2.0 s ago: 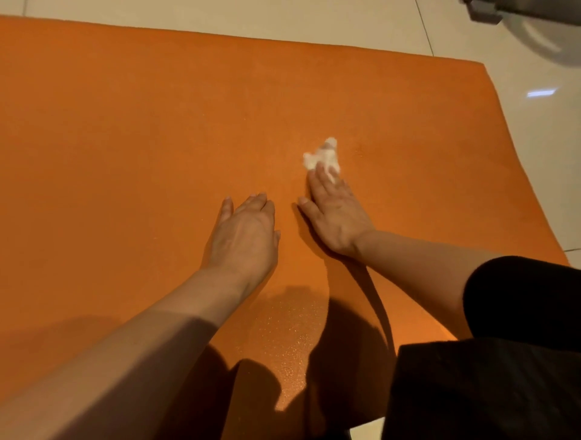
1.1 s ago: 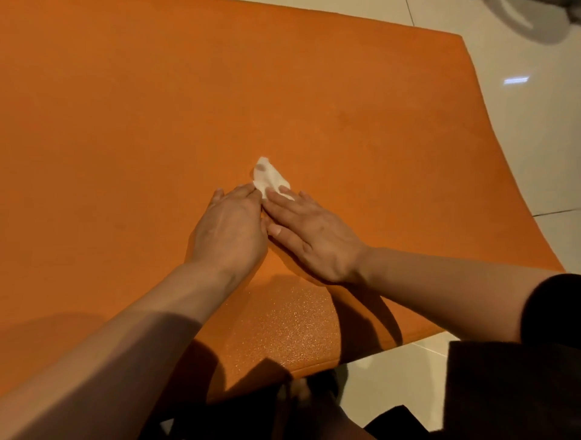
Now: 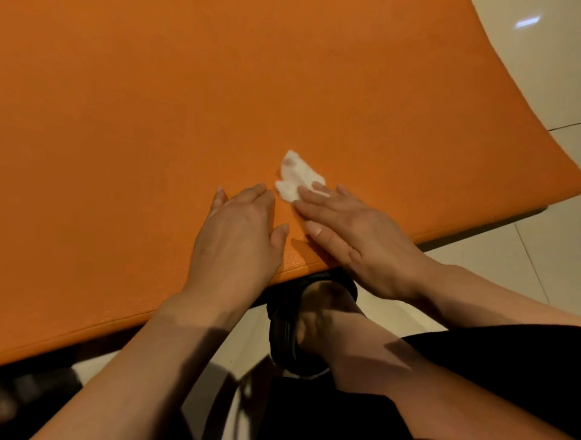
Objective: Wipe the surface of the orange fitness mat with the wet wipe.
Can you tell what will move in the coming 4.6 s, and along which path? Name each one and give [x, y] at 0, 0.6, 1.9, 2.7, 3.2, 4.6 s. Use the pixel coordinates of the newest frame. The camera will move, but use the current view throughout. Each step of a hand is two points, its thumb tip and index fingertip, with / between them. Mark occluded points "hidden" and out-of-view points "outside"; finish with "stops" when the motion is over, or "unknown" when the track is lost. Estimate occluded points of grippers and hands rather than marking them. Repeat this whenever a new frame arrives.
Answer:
white wet wipe: [299, 180] [347, 206] [396, 174] [351, 131] [305, 126] [287, 25]
left hand: [288, 214]/[273, 175] [290, 238]/[283, 204] [334, 205]/[325, 170] [318, 172]/[300, 144] [319, 167]/[289, 130] [279, 85]/[267, 43]
right hand: [308, 225]/[292, 198] [358, 246]/[340, 219] [394, 204]/[382, 188] [348, 157]/[340, 150] [314, 154]/[302, 147] [291, 59]/[285, 48]

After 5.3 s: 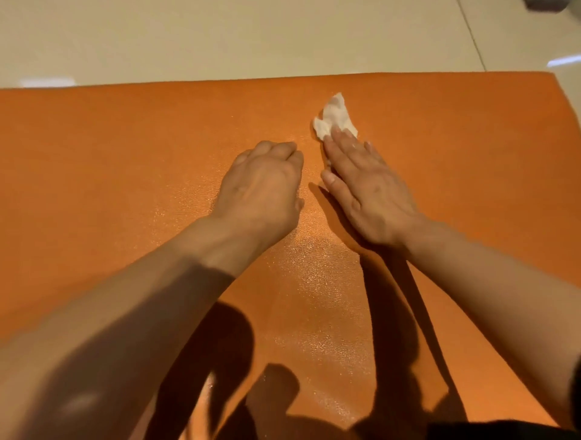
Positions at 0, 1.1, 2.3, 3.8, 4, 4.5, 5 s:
white wet wipe: [336, 121] [395, 79] [400, 162] [443, 267] [403, 304] [431, 346] [422, 351]
left hand: [305, 191]/[302, 142] [315, 188]/[321, 137] [342, 283]/[346, 221] [363, 373]/[358, 312] [377, 390]/[366, 328] [387, 433]/[372, 373] outside/[368, 412]
right hand: [326, 172]/[328, 135] [364, 108]/[381, 86] [368, 206]/[377, 170] [415, 317]/[421, 270] [374, 375]/[375, 304] [408, 406]/[407, 343] [403, 394]/[403, 334]

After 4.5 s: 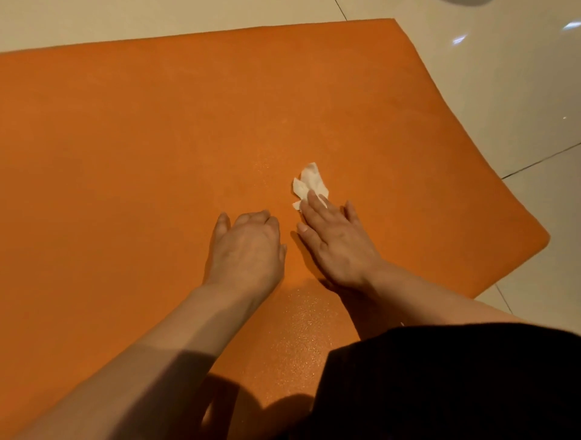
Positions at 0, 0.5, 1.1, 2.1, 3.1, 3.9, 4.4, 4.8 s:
white wet wipe: [310, 186] [305, 191] [354, 211] [350, 292] [430, 284] [380, 215] [364, 190] [342, 151]
left hand: [285, 236]/[276, 213] [285, 251]/[277, 236] [300, 278]/[287, 249] [342, 330]/[335, 283] [379, 321]/[372, 281] [345, 267]/[329, 240] [314, 225]/[302, 193] [303, 200]/[295, 166]
right hand: [299, 223]/[302, 196] [294, 215]/[297, 191] [345, 238]/[347, 210] [344, 347]/[341, 295] [423, 321]/[414, 277] [372, 240]/[369, 215] [344, 223]/[347, 196] [324, 182]/[327, 160]

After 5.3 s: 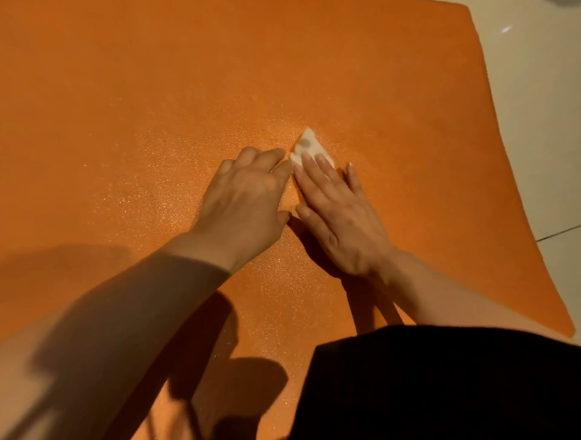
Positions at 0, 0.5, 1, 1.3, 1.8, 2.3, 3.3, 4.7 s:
white wet wipe: [310, 151] [317, 78] [307, 4] outside outside [337, 23] [345, 117] [406, 248]
left hand: [295, 206]/[294, 147] [294, 159]/[288, 99] [269, 101]/[259, 48] [278, 86]/[269, 41] [300, 98]/[291, 59] [286, 132]/[283, 76] [306, 207]/[308, 152] [345, 320]/[343, 288]
right hand: [301, 205]/[297, 163] [310, 124]/[307, 90] [288, 46]/[292, 14] [279, 16]/outside [342, 11]/outside [312, 59]/[323, 29] [332, 166]/[334, 128] [382, 279]/[384, 242]

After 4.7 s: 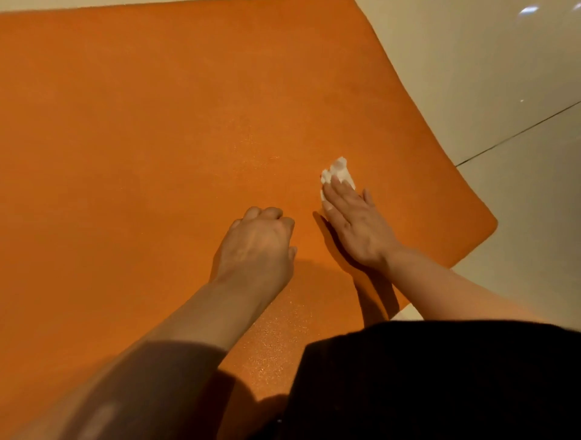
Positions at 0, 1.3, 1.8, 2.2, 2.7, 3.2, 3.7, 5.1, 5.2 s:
white wet wipe: [338, 177] [380, 269] [434, 240] [400, 212] [378, 178] [339, 130] [302, 89] [211, 2] outside
left hand: [298, 236]/[294, 216] [358, 288]/[358, 263] [371, 274]/[367, 240] [369, 272]/[365, 242] [363, 245]/[360, 218] [302, 198]/[293, 144] [307, 190]/[297, 142] [244, 118]/[230, 63] [244, 117]/[230, 61]
right hand: [324, 204]/[323, 180] [372, 321]/[369, 279] [412, 267]/[414, 238] [384, 241]/[381, 214] [376, 206]/[367, 183] [329, 164]/[327, 140] [303, 121]/[296, 101] [215, 31]/[207, 17] [225, 19]/[217, 3]

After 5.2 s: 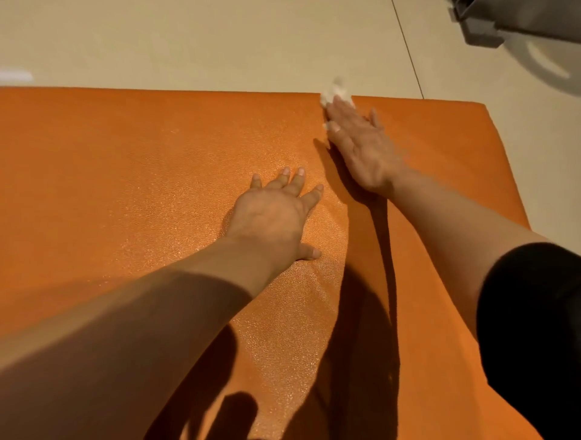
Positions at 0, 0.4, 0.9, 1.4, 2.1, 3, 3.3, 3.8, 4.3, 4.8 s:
white wet wipe: [337, 96] [294, 91] [361, 96] [371, 122] [372, 168] [406, 259] [423, 311] [462, 423] outside outside
left hand: [324, 247]/[326, 174] [322, 246]/[322, 178] [334, 256]/[328, 175] [337, 258]/[330, 175] [332, 254]/[328, 177] [391, 383]/[387, 311] [405, 435]/[402, 364] outside/[411, 405] outside/[460, 411] outside
right hand: [333, 124]/[328, 100] [294, 122]/[286, 97] [341, 130]/[345, 101] [365, 161]/[362, 131] [359, 209]/[358, 173] [393, 309]/[392, 264] [397, 358]/[399, 308] outside/[440, 410] outside/[483, 431] outside

